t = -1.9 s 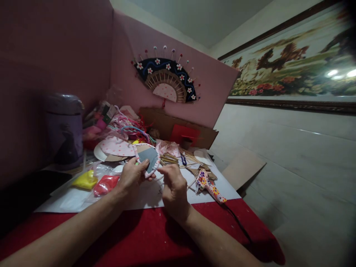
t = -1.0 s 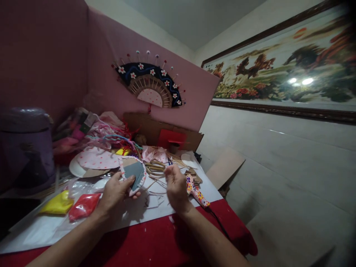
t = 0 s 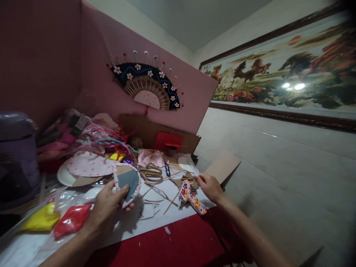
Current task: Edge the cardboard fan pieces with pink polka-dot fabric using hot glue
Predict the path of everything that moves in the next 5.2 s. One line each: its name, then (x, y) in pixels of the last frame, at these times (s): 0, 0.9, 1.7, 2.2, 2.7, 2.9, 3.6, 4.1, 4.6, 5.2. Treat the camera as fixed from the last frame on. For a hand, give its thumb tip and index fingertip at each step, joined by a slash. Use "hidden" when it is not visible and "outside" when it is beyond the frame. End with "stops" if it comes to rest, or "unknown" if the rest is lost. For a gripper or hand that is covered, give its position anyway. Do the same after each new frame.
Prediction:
semicircular cardboard fan piece with pink fabric edging: (128, 182) (127, 183) (131, 181) (131, 185) (135, 190) (135, 192) (135, 188) stops
floral hot glue gun: (190, 197) (190, 194) (207, 187) (191, 199) (167, 210) (163, 212) (148, 236) (144, 239) (148, 240) (147, 243)
left hand: (133, 186)/(129, 183) (133, 185)/(128, 183) (135, 185)/(131, 182) (134, 188)/(133, 183) (138, 192)/(138, 190) (137, 193)/(137, 190) (137, 191)/(136, 185) (140, 193)/(139, 186) stops
right hand: (195, 178)/(196, 183) (193, 198)/(195, 196) (209, 185)/(203, 190) (197, 195)/(187, 207) (173, 225)/(169, 234) (172, 224)/(164, 221) (171, 235)/(165, 218) (170, 237)/(162, 220) (174, 239)/(165, 222) (176, 242)/(167, 223)

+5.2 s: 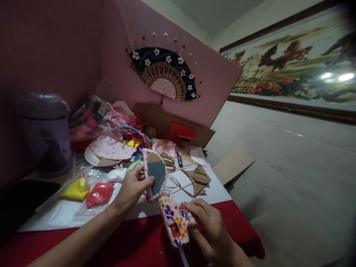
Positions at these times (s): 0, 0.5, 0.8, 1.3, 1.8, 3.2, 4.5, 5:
floral hot glue gun: (176, 221) (195, 211) (208, 185) (207, 187) stops
right hand: (191, 225)/(184, 207) (205, 217)/(199, 202) (212, 190)/(211, 184) (200, 191)/(197, 181) (174, 205)/(162, 191) (163, 190)/(164, 200) stops

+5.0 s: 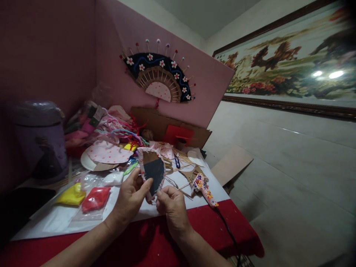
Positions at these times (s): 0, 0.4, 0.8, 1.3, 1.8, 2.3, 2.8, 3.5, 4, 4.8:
semicircular cardboard fan piece with pink fabric edging: (152, 173) (152, 172) (152, 172) (154, 173) (155, 174) (156, 175) (157, 176) (157, 181) (162, 180) (161, 179)
left hand: (155, 178)/(149, 179) (153, 177)/(151, 173) (154, 177)/(152, 173) (156, 179)/(152, 177) (156, 180)/(154, 178) (157, 181)/(156, 175) (157, 181)/(157, 173) (159, 184)/(159, 176) (156, 179)/(158, 186) (160, 184)/(154, 186)
right hand: (158, 190)/(159, 200) (161, 187)/(159, 200) (158, 191)/(158, 199) (159, 188)/(162, 201) (165, 183)/(161, 200) (172, 181)/(159, 199) (172, 183)/(161, 199) (163, 167)/(166, 179) stops

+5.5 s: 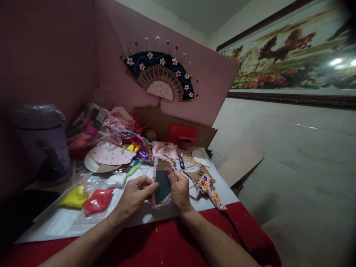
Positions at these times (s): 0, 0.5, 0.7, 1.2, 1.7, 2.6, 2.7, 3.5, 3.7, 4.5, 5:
left hand: (162, 183)/(154, 190) (159, 184)/(159, 185) (159, 184)/(160, 186) (160, 185)/(158, 188) (160, 184)/(159, 187) (159, 185)/(158, 188) (159, 186)/(158, 188) (159, 183)/(156, 187) (157, 180)/(157, 188) (158, 184)/(160, 188) (156, 189)/(159, 185)

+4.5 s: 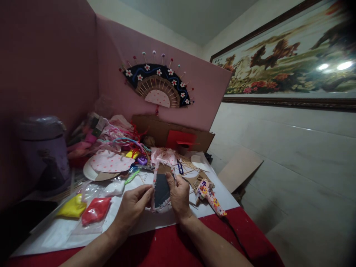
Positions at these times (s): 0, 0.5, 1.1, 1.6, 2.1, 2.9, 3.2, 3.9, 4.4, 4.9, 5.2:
semicircular cardboard fan piece with pink fabric edging: (162, 186) (163, 185) (157, 191) (157, 191) (157, 192) (145, 184) (146, 185) (147, 187) (148, 189) stops
left hand: (156, 191)/(158, 195) (154, 195)/(158, 192) (153, 183)/(153, 190) (151, 182)/(150, 191) (151, 182)/(150, 192) (139, 175)/(139, 182) (140, 176)/(140, 182) (143, 178)/(141, 185) (145, 180)/(144, 185) stops
right hand: (168, 174)/(169, 186) (169, 172)/(170, 186) (162, 179)/(164, 191) (173, 172)/(167, 178) (171, 173)/(169, 184) (175, 171)/(172, 176) (173, 172)/(171, 182) (171, 173)/(167, 180) (168, 175)/(166, 179) stops

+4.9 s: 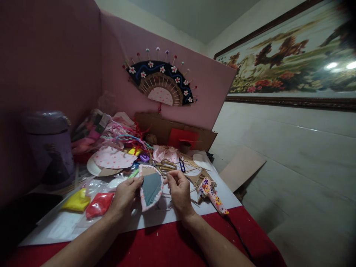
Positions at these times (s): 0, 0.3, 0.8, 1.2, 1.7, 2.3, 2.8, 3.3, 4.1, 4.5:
semicircular cardboard fan piece with pink fabric edging: (151, 186) (151, 186) (151, 186) (152, 186) (152, 186) (152, 187) (148, 183) (153, 184) (154, 179) (154, 179)
left hand: (149, 176)/(146, 182) (149, 177)/(146, 183) (149, 177)/(146, 184) (148, 177)/(147, 183) (149, 177)/(147, 184) (149, 177)/(147, 183) (144, 174)/(142, 181) (150, 182)/(148, 174) (157, 190)/(162, 191) (155, 189)/(156, 195)
right hand: (168, 174)/(167, 175) (168, 173)/(166, 177) (171, 171)/(169, 182) (170, 172)/(168, 186) (170, 172)/(167, 182) (171, 172)/(169, 176) (175, 170)/(171, 178) (169, 172)/(166, 182) (161, 183)/(156, 191) (159, 181)/(158, 188)

